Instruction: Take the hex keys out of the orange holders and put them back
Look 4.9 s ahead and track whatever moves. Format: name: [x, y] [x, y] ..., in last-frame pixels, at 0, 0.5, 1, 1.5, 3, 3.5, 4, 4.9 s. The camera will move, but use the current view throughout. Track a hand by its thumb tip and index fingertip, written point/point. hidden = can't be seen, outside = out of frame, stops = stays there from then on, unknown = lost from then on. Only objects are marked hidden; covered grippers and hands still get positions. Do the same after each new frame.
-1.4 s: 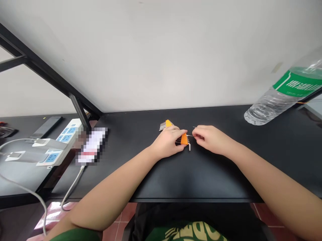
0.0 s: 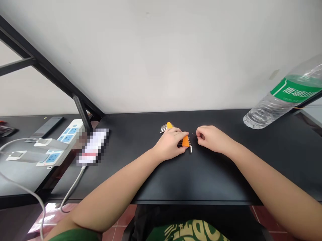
left hand: [185, 146]/[189, 135] [185, 146]/[189, 134] [185, 146]/[189, 134] [185, 147]/[190, 135] [200, 193]/[206, 176] unknown
right hand: [201, 139]/[201, 140] [198, 137]/[197, 141] [198, 137]/[196, 141] [199, 138]/[196, 141] [192, 137]/[194, 136] [191, 136]/[195, 135] unknown

